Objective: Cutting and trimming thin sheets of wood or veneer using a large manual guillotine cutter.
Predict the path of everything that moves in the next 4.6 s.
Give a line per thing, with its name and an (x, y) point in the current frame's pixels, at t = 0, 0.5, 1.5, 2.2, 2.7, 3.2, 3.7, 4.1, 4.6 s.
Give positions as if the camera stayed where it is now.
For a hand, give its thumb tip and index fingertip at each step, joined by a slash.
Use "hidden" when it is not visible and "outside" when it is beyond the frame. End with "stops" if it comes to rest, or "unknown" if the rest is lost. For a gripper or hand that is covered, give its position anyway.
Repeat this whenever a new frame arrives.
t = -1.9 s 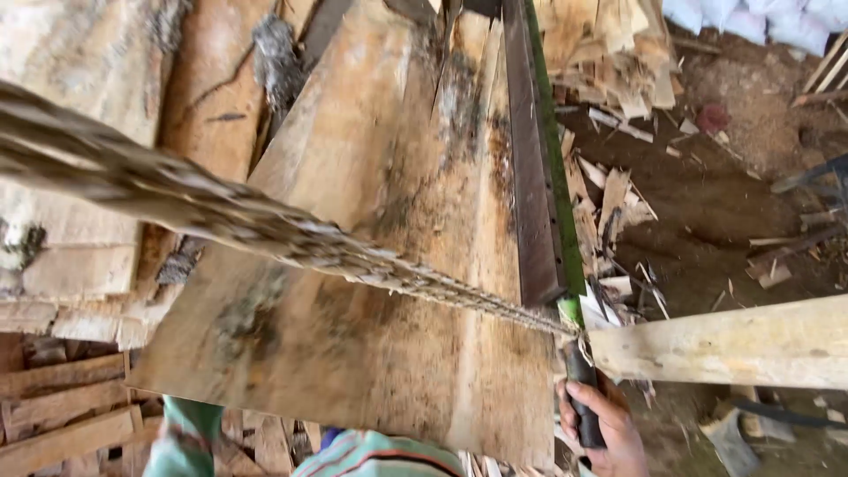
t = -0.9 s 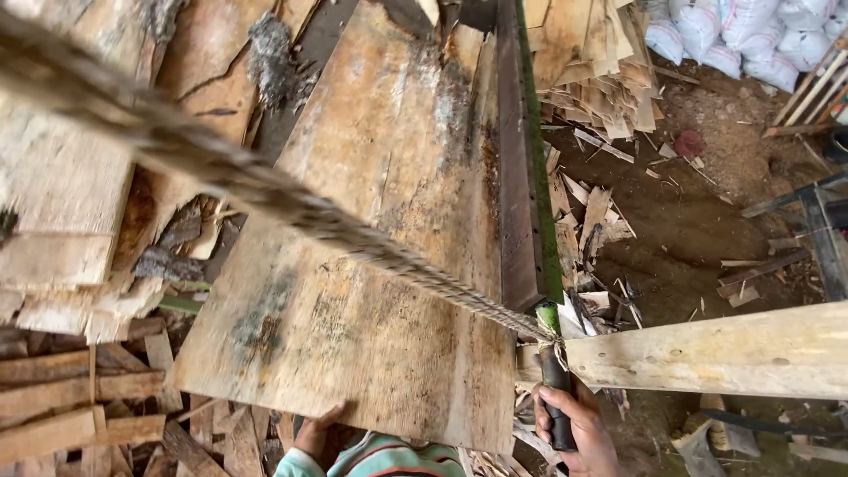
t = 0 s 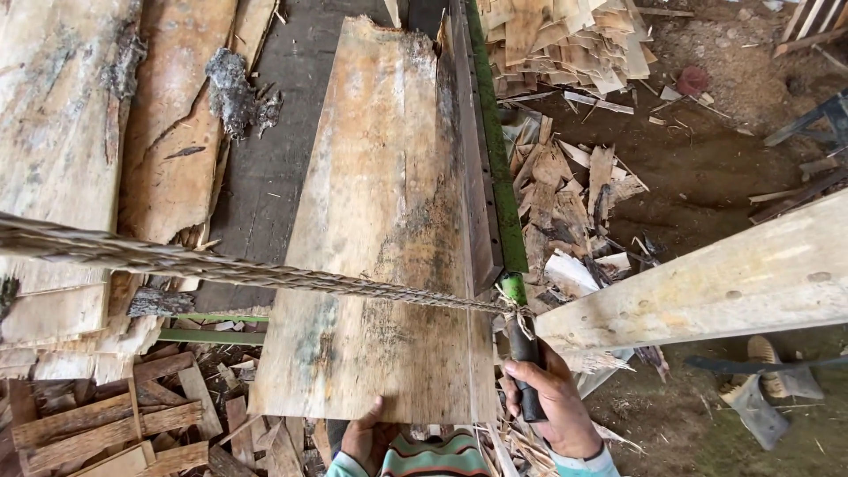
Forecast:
thin mottled wood veneer sheet: (382, 225) (383, 231) (392, 211) (396, 185) (403, 177) (326, 244) (290, 252) (280, 207) (197, 297)
green guillotine blade arm with black handle: (488, 186) (494, 184) (468, 205) (480, 188) (480, 199) (465, 209) (478, 212) (470, 198) (470, 198)
left hand: (377, 401)/(386, 399) (254, 366)/(255, 362) (327, 342)/(321, 339) (333, 304)/(327, 306) (338, 263)/(332, 266) (269, 341)/(242, 322) (322, 371)/(312, 333) (167, 372)/(191, 342) outside
right hand: (513, 362)/(513, 350) (523, 371)/(522, 344) (482, 387)/(496, 356) (498, 369)/(515, 349) (470, 387)/(485, 377) (484, 389)/(499, 379) (487, 398)/(520, 367) (361, 338)/(380, 304) (327, 179)/(339, 195)

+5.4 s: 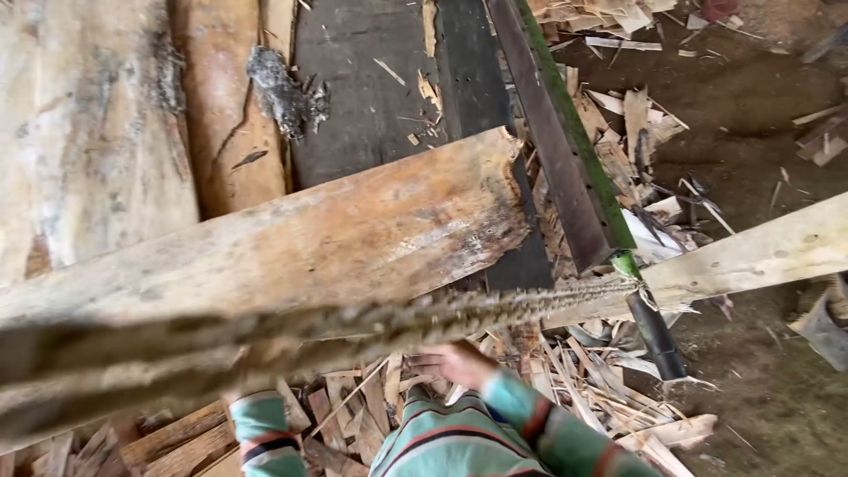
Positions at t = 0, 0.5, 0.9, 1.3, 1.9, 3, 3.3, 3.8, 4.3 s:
thin mottled wood veneer sheet: (252, 258) (286, 236) (307, 214) (311, 213) (321, 211) (304, 233) (309, 231) (268, 252) (292, 209)
green guillotine blade arm with black handle: (567, 152) (576, 166) (587, 156) (572, 169) (568, 181) (610, 174) (558, 188) (617, 155) (617, 155)
left hand: (238, 344)/(234, 337) (273, 286)/(273, 282) (323, 255)/(308, 263) (325, 259)/(306, 271) (324, 252)/(320, 254) (316, 269)/(323, 265) (310, 274)/(318, 271) (277, 301)/(257, 298) (245, 153)/(254, 174)
right hand: (429, 347)/(418, 347) (636, 338)/(632, 321) (640, 330)/(645, 312) (616, 340)/(625, 325) (594, 341)/(602, 319) (641, 348)/(651, 326) (579, 354)/(596, 344) (594, 347)/(623, 300) (547, 363)/(530, 339)

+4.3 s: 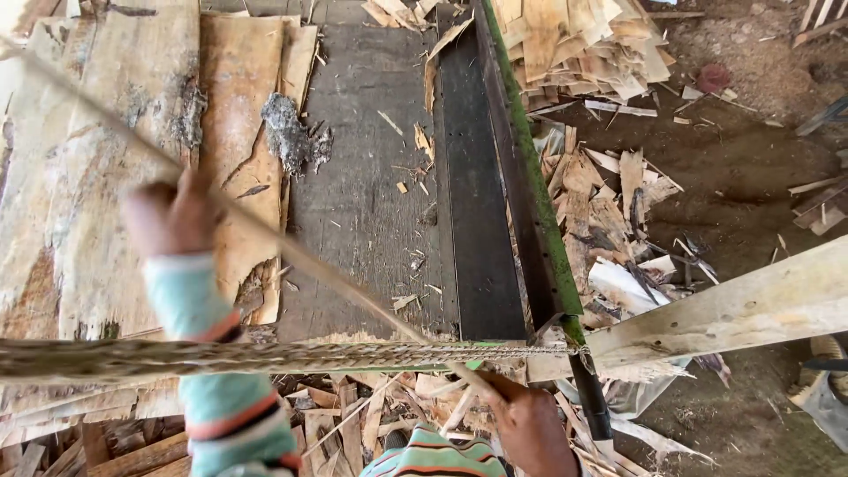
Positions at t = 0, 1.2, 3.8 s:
thin mottled wood veneer sheet: (252, 223) (443, 184) outside
left hand: (213, 169)/(220, 189) (407, 309)/(397, 302) outside
right hand: (494, 395)/(482, 369) (574, 369)/(586, 361) (430, 400)/(420, 384)

